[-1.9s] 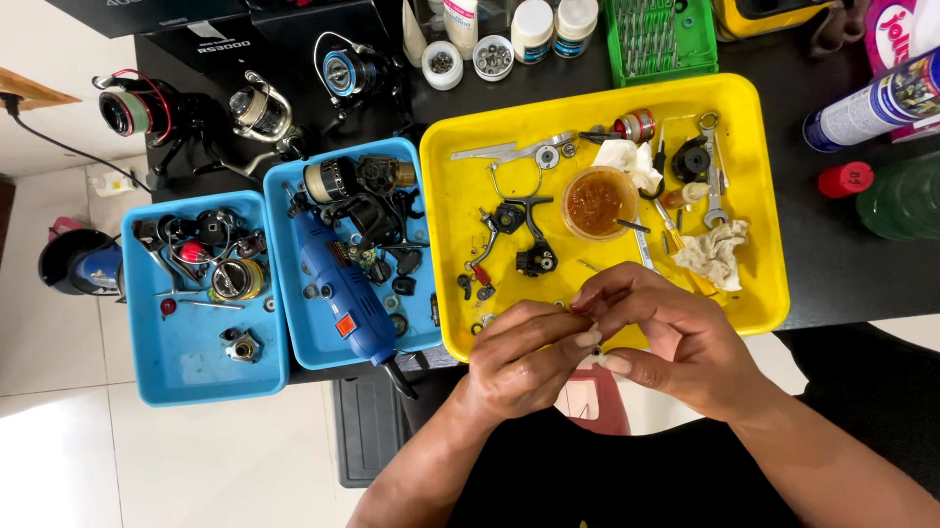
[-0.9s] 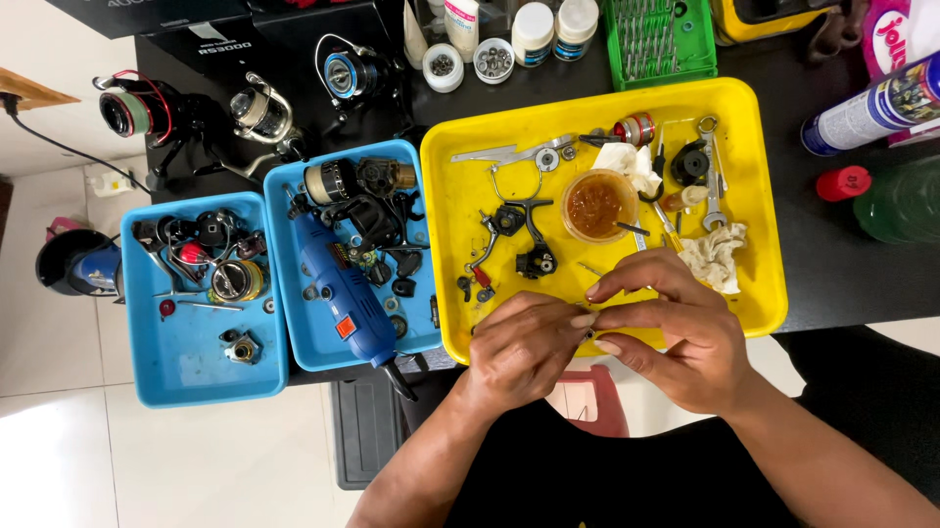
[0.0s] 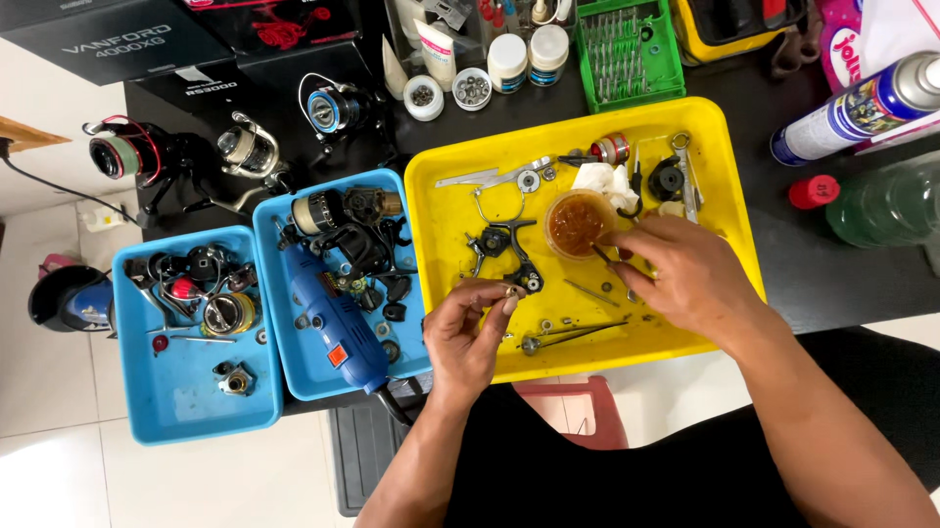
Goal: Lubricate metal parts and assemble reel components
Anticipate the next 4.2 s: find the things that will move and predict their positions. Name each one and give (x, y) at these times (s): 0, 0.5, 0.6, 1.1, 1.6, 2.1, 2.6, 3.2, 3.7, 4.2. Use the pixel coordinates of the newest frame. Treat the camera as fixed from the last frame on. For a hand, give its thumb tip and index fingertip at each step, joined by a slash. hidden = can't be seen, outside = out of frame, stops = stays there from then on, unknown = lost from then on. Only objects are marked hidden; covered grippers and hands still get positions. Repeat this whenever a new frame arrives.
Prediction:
small brass pinion gear: (513, 292) (521, 291) (525, 289) (529, 285) (547, 282) (556, 289) (552, 289) (551, 287) (539, 277) (532, 273)
thin black-handled grease brush: (604, 254) (623, 228) (630, 224) (641, 232) (630, 263) (614, 274) (609, 292) (608, 294) (610, 233) (610, 232)
left hand: (510, 302)/(507, 290) (518, 300)/(513, 289) (524, 300)/(516, 287) (523, 297)/(521, 287) (537, 294)/(538, 283) (549, 301)/(548, 293) (542, 301)/(544, 292) (540, 297)/(542, 289) (529, 289)/(528, 279) (520, 282)/(513, 261)
right hand: (616, 263)/(613, 245) (617, 240)/(614, 225) (624, 240)/(623, 220) (628, 237)/(634, 231) (636, 273)/(636, 255) (618, 278)/(621, 268) (625, 298)/(620, 288) (621, 300)/(615, 289) (610, 236)/(614, 227) (613, 234)/(614, 229)

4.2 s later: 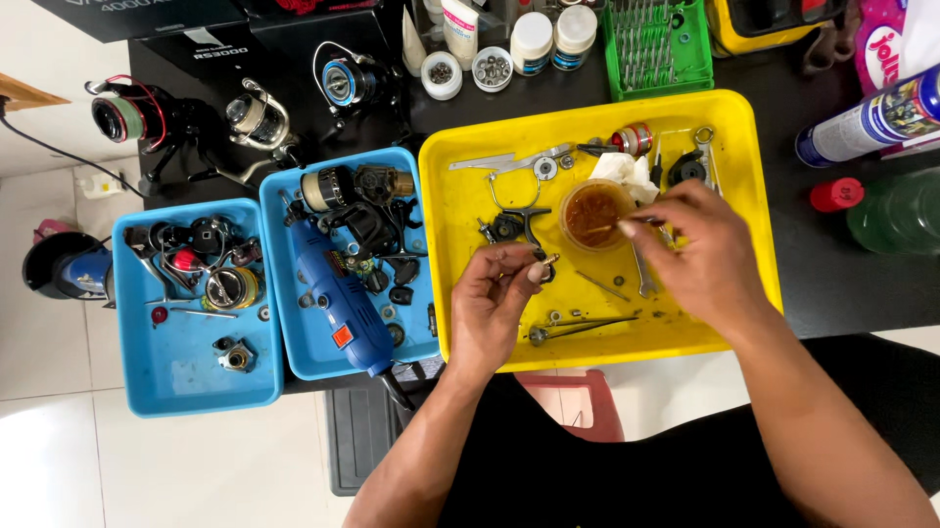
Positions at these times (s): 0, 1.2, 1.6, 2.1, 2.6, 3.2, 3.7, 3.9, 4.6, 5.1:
small brass pinion gear: (549, 261) (579, 247) (580, 250) (579, 250) (578, 248) (575, 248) (571, 250) (571, 251) (569, 248) (558, 246)
thin black-handled grease brush: (632, 223) (646, 245) (645, 242) (650, 246) (647, 245) (640, 251) (642, 253) (639, 251) (648, 250) (619, 216)
left hand: (536, 270)/(530, 248) (567, 255)/(555, 232) (570, 259)/(558, 236) (568, 258)/(555, 235) (567, 257)/(557, 234) (563, 255)/(552, 232) (559, 256)/(549, 235) (559, 257)/(551, 236) (553, 257)/(545, 237) (542, 253)/(532, 232)
right hand: (633, 225)/(634, 220) (657, 254)/(656, 238) (654, 249)/(657, 235) (664, 252)/(667, 237) (659, 253)/(657, 239) (652, 260)/(646, 252) (660, 265)/(654, 248) (656, 255)/(652, 247) (664, 255)/(664, 246) (626, 210)/(628, 211)

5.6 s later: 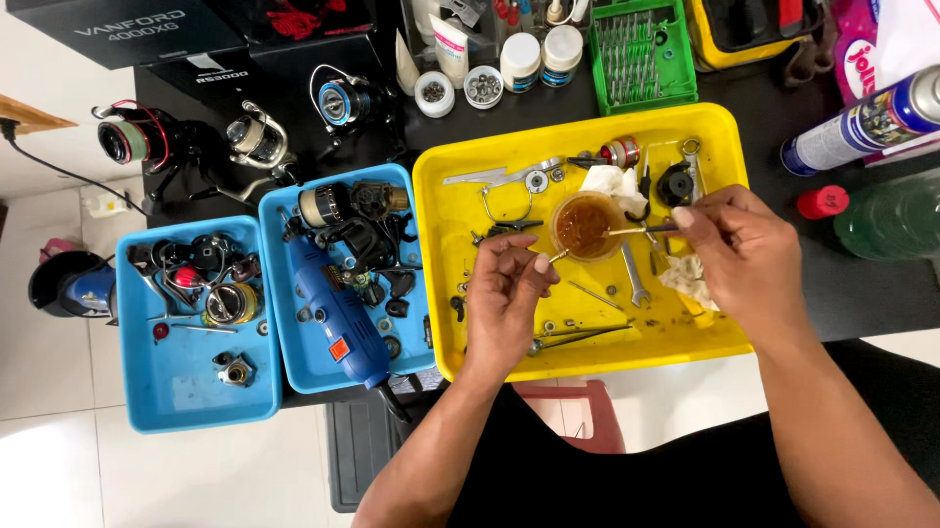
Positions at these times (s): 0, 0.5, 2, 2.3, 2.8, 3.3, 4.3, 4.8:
small brass pinion gear: (560, 255) (580, 253) (578, 258) (580, 260) (582, 263) (585, 263) (573, 268) (570, 276)
thin black-handled grease brush: (652, 229) (643, 253) (643, 261) (643, 265) (649, 268) (655, 266) (644, 273) (641, 279)
left hand: (540, 262)/(533, 246) (565, 258)/(554, 240) (560, 260)/(549, 245) (562, 261)/(551, 246) (564, 265)/(554, 249) (568, 273)/(553, 251) (555, 272)/(545, 253) (553, 272)/(553, 258)
right hand: (680, 215)/(675, 233) (664, 248)/(664, 243) (656, 268)/(660, 261) (652, 273)/(661, 265) (661, 277)/(667, 270) (667, 279)/(675, 266) (657, 288)/(664, 272) (659, 291)/(664, 278)

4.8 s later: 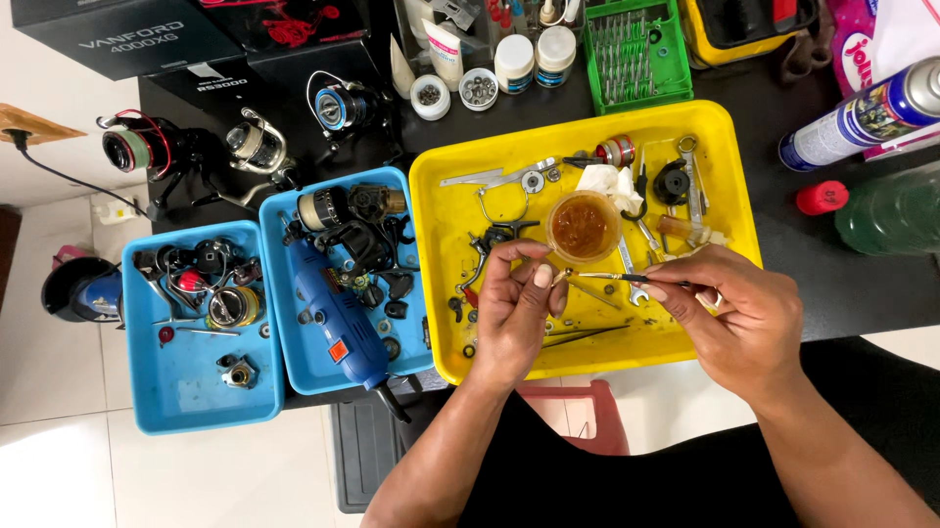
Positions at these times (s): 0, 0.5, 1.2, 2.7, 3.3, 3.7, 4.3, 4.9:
left hand: (544, 272)/(544, 258) (547, 277)/(540, 260) (546, 274)/(530, 253) (560, 279)/(531, 255) (556, 278)/(531, 258) (559, 280)/(529, 261) (553, 277)/(531, 259) (539, 280)/(519, 263)
right hand: (650, 289)/(654, 276) (647, 293)/(653, 277) (641, 295)/(648, 290) (640, 304)/(653, 287) (657, 277)/(659, 270) (648, 286)/(653, 276) (643, 285)/(650, 272) (647, 276)/(651, 261)

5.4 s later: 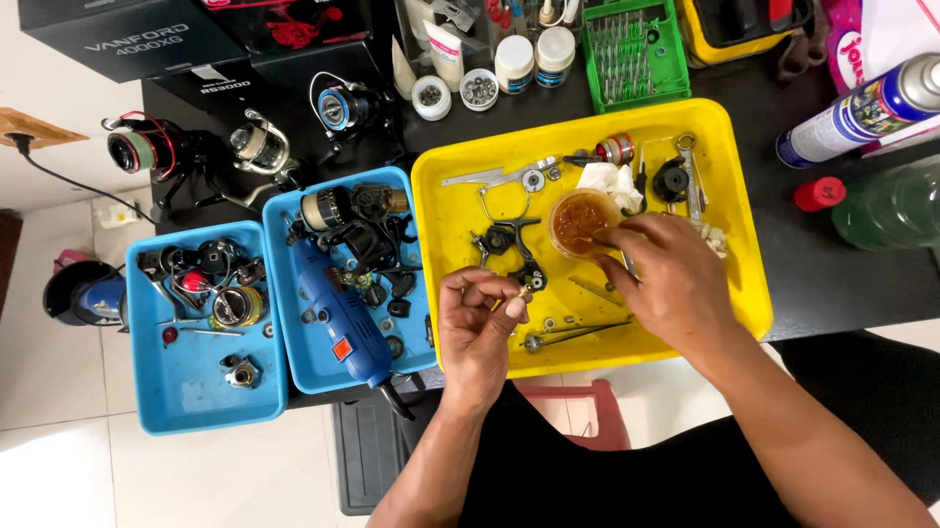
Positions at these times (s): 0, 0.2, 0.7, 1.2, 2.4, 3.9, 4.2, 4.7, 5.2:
small brass pinion gear: (524, 293) (527, 296) (539, 297) (568, 304) (633, 306) (641, 308) stops
small clear oil dropper bottle: (681, 224) (681, 224) (690, 227) (709, 210) (702, 263) (720, 263) (719, 265) stops
left hand: (515, 302)/(487, 276) (518, 309)/(493, 290) (537, 311)/(527, 301) (562, 313)/(563, 303) (615, 318)/(620, 321) (623, 320)/(631, 322) (623, 320)/(629, 319) (625, 321)/(632, 323) (619, 320)/(629, 328)
right hand: (605, 252)/(601, 242) (679, 215)/(695, 196) (711, 238)/(719, 213) (703, 226)/(712, 195) (695, 282)/(711, 255) (713, 278)/(721, 261) (711, 278)/(723, 264) (709, 284)/(719, 266) (705, 285)/(715, 270)

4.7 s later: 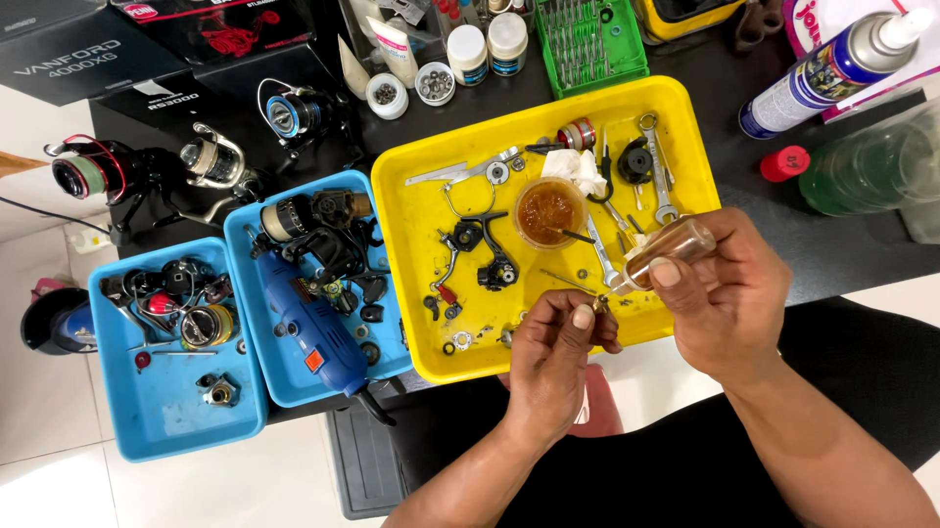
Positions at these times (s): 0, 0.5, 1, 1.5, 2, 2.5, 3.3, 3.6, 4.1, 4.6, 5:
small brass pinion gear: (601, 301) (598, 301) (596, 300) (593, 300) (556, 294) (486, 298) (487, 308) (483, 300) (529, 301) (546, 309) (547, 318)
small clear oil dropper bottle: (667, 251) (664, 252) (663, 252) (659, 252) (741, 175) (647, 189) (634, 190) stops
left hand: (586, 311)/(595, 312) (580, 310)/(592, 317) (574, 310)/(593, 318) (572, 306)/(593, 320) (543, 304)/(558, 308) (475, 309)/(482, 304) (476, 320)/(471, 311) (473, 307)/(467, 293) (518, 310)/(515, 301) (534, 317)/(525, 312) (551, 319)/(542, 313)
right hand: (658, 269)/(671, 249) (654, 271)/(668, 254) (656, 270)/(666, 251) (651, 271)/(664, 254) (726, 170)/(749, 169) (644, 199)/(656, 185) (635, 203)/(604, 173) (634, 214)/(647, 175) (723, 214)/(731, 205) (567, 322)/(575, 294) (561, 311)/(552, 300)

